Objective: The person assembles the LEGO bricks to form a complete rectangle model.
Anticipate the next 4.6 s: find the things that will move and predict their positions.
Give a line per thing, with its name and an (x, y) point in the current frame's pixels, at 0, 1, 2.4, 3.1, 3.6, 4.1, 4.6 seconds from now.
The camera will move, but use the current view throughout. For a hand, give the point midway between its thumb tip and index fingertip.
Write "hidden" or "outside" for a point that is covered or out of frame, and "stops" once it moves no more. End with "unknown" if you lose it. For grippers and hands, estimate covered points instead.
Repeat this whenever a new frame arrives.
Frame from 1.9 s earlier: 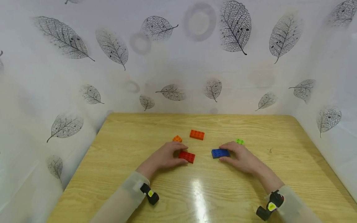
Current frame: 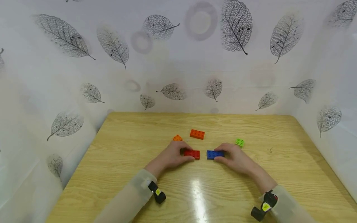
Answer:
right hand: (214, 156) (210, 156) (208, 152) (204, 137) (199, 135) stops

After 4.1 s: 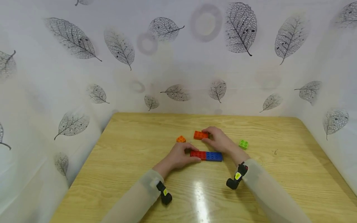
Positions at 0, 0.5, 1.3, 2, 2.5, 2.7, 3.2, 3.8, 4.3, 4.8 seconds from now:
red-orange long LEGO brick: (201, 136) (205, 136) (206, 148) (207, 153) stops
right hand: (202, 136) (205, 137) (207, 149) (207, 155) (207, 155) (207, 155) (208, 152) (207, 153) (208, 153) (210, 151)

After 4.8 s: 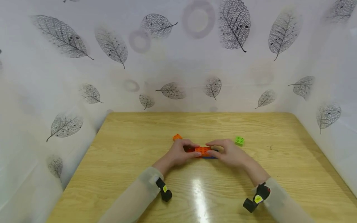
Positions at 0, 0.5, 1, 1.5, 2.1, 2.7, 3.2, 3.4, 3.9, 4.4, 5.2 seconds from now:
green square LEGO brick: (240, 141) (240, 141) (240, 141) (240, 140) (238, 139) (225, 142) (218, 147) (216, 150) stops
right hand: (207, 149) (225, 137) (233, 136) (238, 140) (236, 140) (223, 145) (216, 149) (214, 151) stops

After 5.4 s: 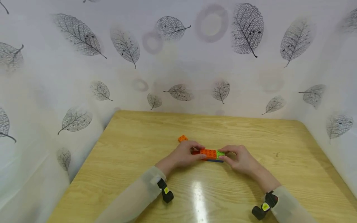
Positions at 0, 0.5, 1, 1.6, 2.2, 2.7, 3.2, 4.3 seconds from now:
orange square LEGO brick: (183, 139) (183, 139) (182, 139) (181, 138) (191, 142) (196, 150) stops
left hand: (205, 152) (196, 140) (186, 137) (185, 139) (195, 142) (199, 151) stops

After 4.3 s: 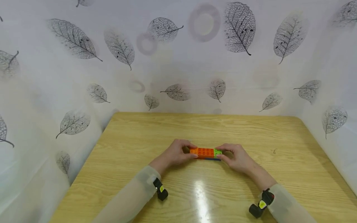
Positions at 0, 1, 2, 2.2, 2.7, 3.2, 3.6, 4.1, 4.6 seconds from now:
red long LEGO brick: (199, 158) (199, 159) (199, 153) (198, 152) (198, 151) (198, 148) stops
blue long LEGO brick: (213, 159) (213, 159) (214, 153) (213, 153) (213, 152) stops
red-orange long LEGO brick: (206, 152) (205, 152) (206, 147) (206, 146) (206, 145) stops
green square LEGO brick: (218, 152) (218, 152) (218, 148) (217, 148) (218, 147) (217, 144) stops
orange square LEGO brick: (194, 151) (193, 151) (194, 145) (194, 144) (194, 145) (194, 144) stops
left hand: (197, 152) (198, 152) (198, 145) (198, 145) (197, 148) (198, 147) stops
right hand: (216, 153) (216, 153) (214, 151) (214, 150) (214, 150) (214, 148) stops

